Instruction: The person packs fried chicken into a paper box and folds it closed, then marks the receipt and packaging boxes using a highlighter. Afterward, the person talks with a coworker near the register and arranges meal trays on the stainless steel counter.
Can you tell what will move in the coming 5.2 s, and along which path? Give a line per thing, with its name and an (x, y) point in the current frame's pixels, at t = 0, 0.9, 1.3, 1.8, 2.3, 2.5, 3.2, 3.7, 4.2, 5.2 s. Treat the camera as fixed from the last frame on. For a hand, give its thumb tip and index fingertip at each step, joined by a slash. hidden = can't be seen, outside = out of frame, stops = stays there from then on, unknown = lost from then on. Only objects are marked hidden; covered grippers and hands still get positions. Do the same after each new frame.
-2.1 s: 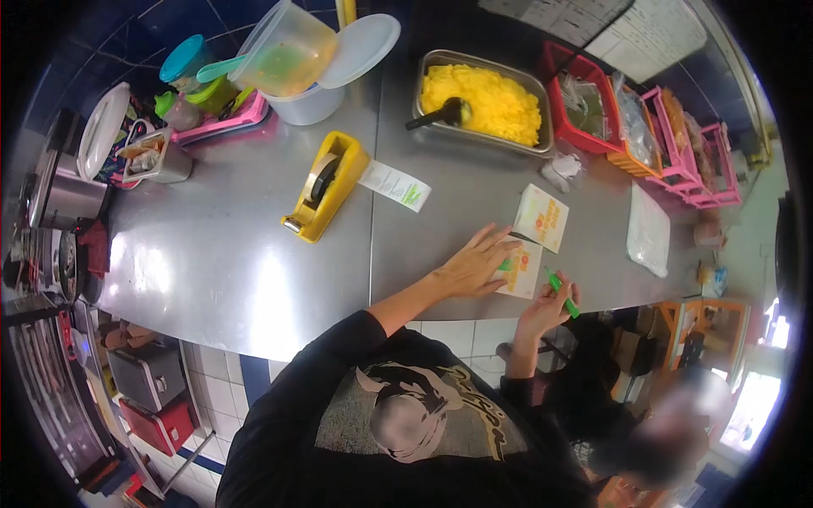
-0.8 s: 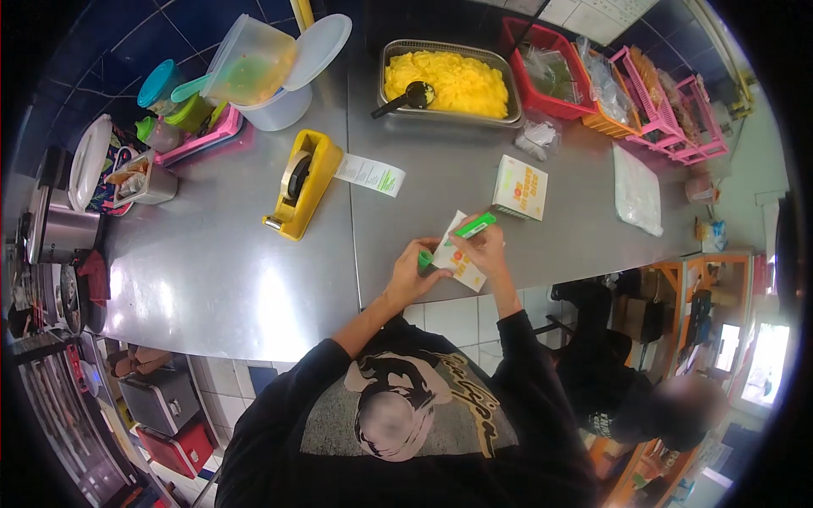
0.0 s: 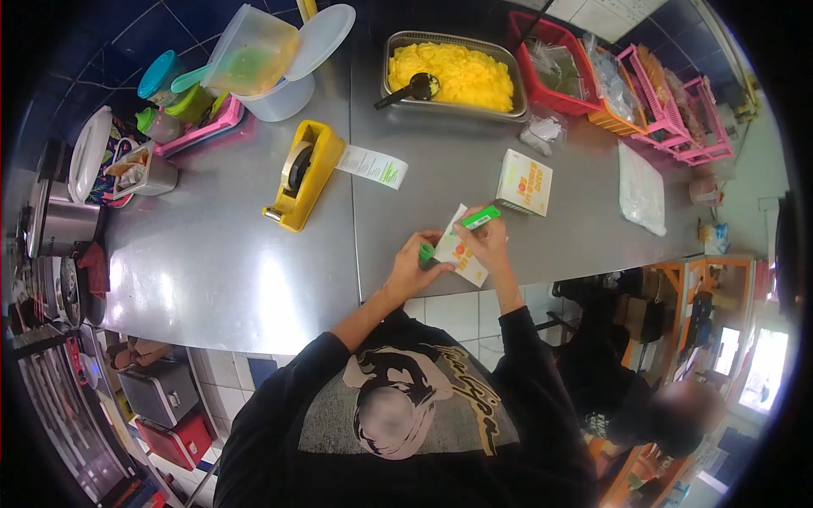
white printed paper food box: (462, 246) (464, 247) (464, 246) (465, 246) (465, 246) (465, 246) (465, 246) (462, 248) (530, 173) (538, 177)
green highlighter: (480, 218) (485, 212) (488, 212) (493, 215) (491, 215) (495, 215) (500, 214) (489, 250) (544, 171) (386, 138)
green highlighter cap: (426, 253) (428, 251) (426, 250) (427, 248) (427, 248) (427, 249) (428, 248) (430, 246) (395, 228) (336, 158)
left hand: (453, 267)/(432, 250) (452, 267)/(433, 250) (452, 267)/(432, 251) (453, 267)/(432, 250) (453, 268)/(430, 251) (453, 266)/(432, 251) (453, 267)/(430, 252) (448, 264)/(428, 251) (412, 235)/(401, 216) (387, 187)/(355, 171)
right hand: (456, 226)/(464, 222) (461, 221)/(468, 216) (462, 220)/(470, 214) (470, 223)/(479, 219) (469, 223)/(476, 219) (473, 220)/(481, 218) (476, 217)/(483, 216) (464, 271)/(481, 240) (533, 202)/(541, 163) (399, 160)/(400, 155)

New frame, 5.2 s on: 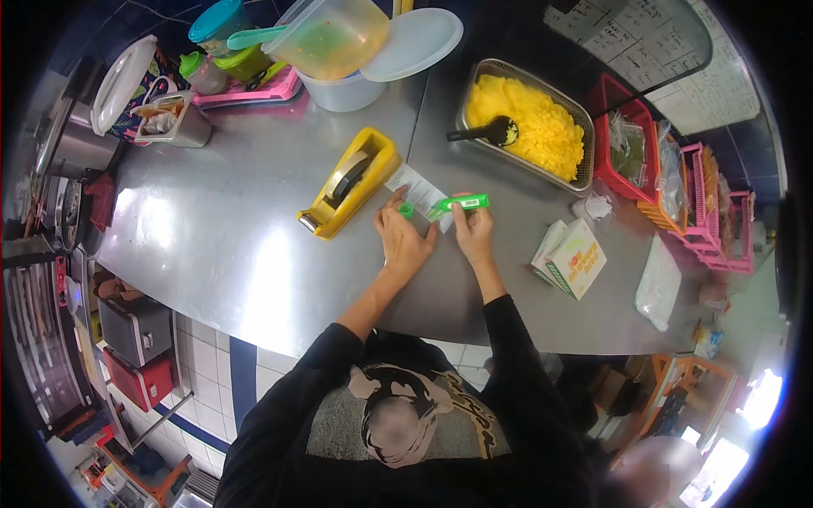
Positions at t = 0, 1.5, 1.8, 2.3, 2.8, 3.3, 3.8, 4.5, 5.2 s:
green highlighter: (465, 202) (444, 445) (467, 456) (476, 384) (562, 491) hidden hidden hidden hidden
green highlighter cap: (406, 210) (419, 437) (442, 460) (458, 391) (549, 500) hidden hidden hidden hidden
left hand: (433, 225)/(408, 202) (417, 381)/(416, 360) (433, 372)/(431, 354) (454, 324)/(445, 300) outside outside/(582, 507) (615, 472)/(608, 473) (617, 441)/(622, 437) (629, 446)/(630, 444)
right hand: (455, 204)/(457, 197) (431, 381)/(430, 372) (448, 404)/(464, 387) (402, 449)/(406, 441) (589, 443)/(603, 439) (616, 413)/(618, 420) (672, 438)/(671, 448) (624, 414)/(626, 420) (623, 411)/(620, 411)

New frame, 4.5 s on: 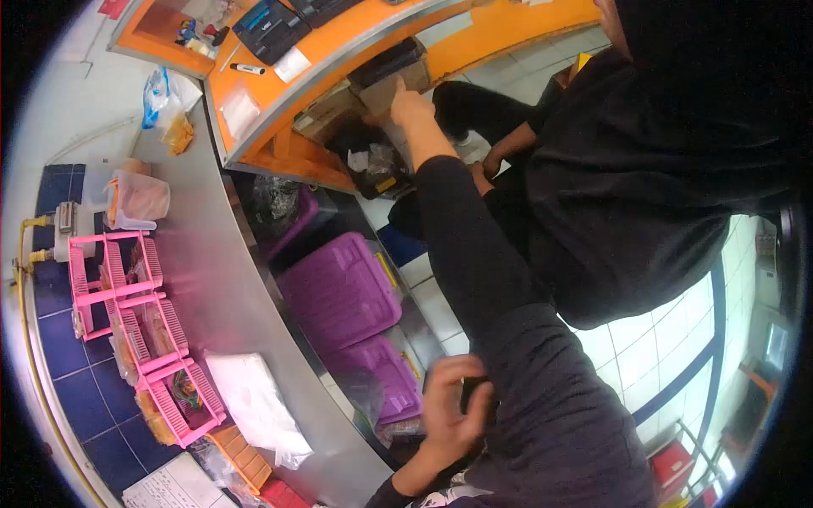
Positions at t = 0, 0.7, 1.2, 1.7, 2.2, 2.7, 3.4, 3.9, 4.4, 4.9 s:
white printed order receipt: (291, 65) (291, 65) (291, 65) (291, 65) (291, 65) (291, 65) (291, 65) (291, 65) (247, 70) (475, 498)
left hand: (489, 390)/(468, 366) (475, 400)/(466, 391) (442, 467)/(462, 466) (530, 390)/(531, 357) (514, 378)/(522, 376) (534, 413)/(525, 396) (494, 385)/(483, 375) (433, 369)/(432, 354) (420, 386)/(421, 372) outside/(418, 488)
right hand: (402, 108)/(403, 77) (400, 102)/(405, 101) (405, 125)/(397, 100) (359, 103)/(361, 70) (378, 103)/(368, 71) (474, 365)/(456, 353) (420, 307)/(404, 297) (221, 120)/(232, 96) (232, 92)/(244, 80) (491, 505)/(480, 498)

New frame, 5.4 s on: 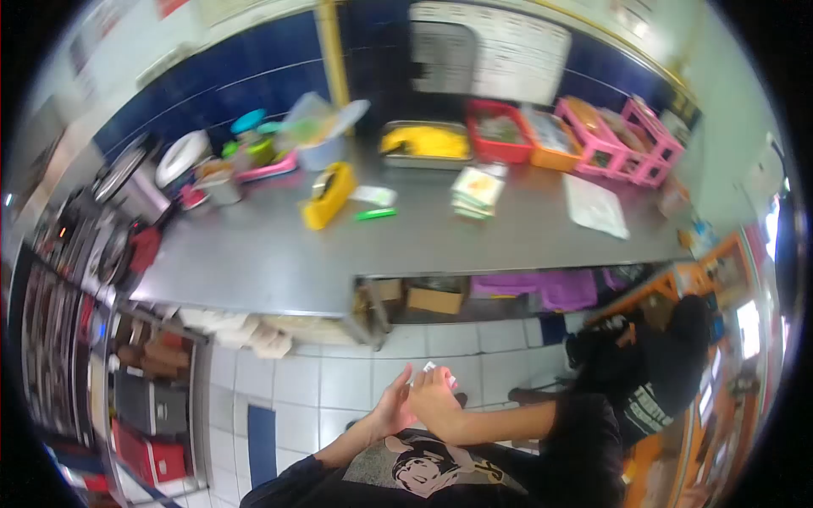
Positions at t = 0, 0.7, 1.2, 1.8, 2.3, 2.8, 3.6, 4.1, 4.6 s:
white printed order receipt: (438, 375) (117, 470) hidden hidden hidden hidden hidden hidden hidden
left hand: (414, 367)/(443, 375) (119, 469)/(116, 469) (104, 453)/(105, 454) (113, 466)/(117, 469) (68, 445)/(72, 441) (115, 499)/(116, 506) outside (453, 452)/(459, 454) (449, 407)/(447, 387)
right hand: (434, 403)/(436, 392) (114, 467)/(104, 460) unknown

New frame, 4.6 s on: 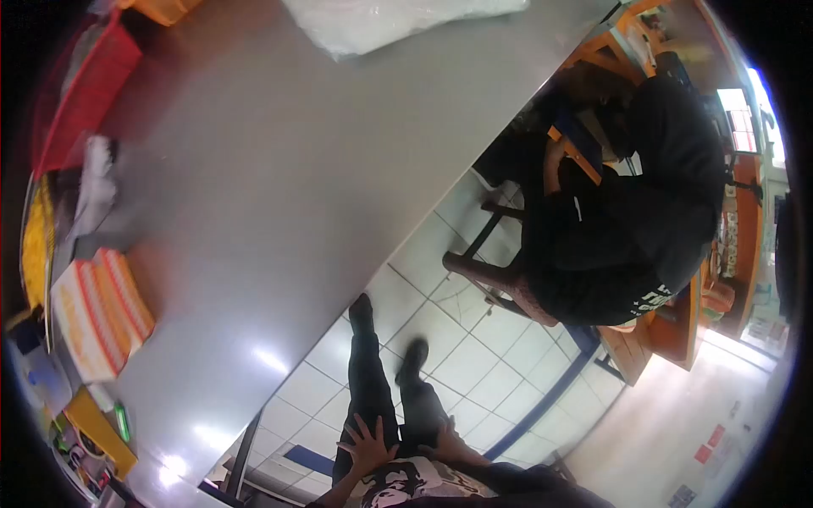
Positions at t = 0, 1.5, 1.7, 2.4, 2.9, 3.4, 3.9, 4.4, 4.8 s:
left hand: (402, 449)/(379, 420) (385, 464)/(382, 461) (387, 462)/(384, 459) (381, 462)/(379, 442) (417, 365)/(416, 357) (373, 397)/(368, 389) (377, 453)/(370, 449) outside outside
right hand: (420, 444)/(442, 417) (492, 442)/(492, 434) (496, 440)/(496, 433) (554, 361)/(556, 368) (548, 368)/(549, 369) (514, 364)/(511, 358) (460, 377)/(465, 374) (334, 506)/(323, 504) outside

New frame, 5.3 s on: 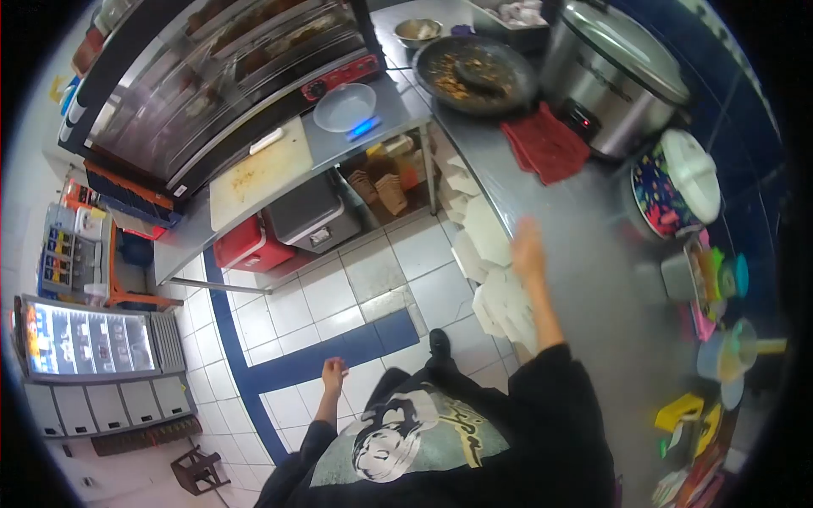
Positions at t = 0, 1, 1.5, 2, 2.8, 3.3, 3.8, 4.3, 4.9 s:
clear plastic food container: hidden hidden hidden hidden hidden (88, 54) (84, 52) (55, 112) (214, 169)
left hand: (336, 358)/(339, 357) (274, 134)/(285, 127) (79, 120)/(74, 118) (81, 70)/(87, 65) (88, 63)/(85, 65) (84, 67)/(83, 62) (82, 57)/(83, 52) unknown
right hand: (511, 240)/(518, 222) (352, 153)/(348, 136) (325, 184)/(332, 176) (209, 177)/(207, 173) (180, 189)/(178, 185) (68, 107)/(67, 105) (80, 91)/(85, 78) (71, 95)/(71, 89) (222, 182)/(228, 179)

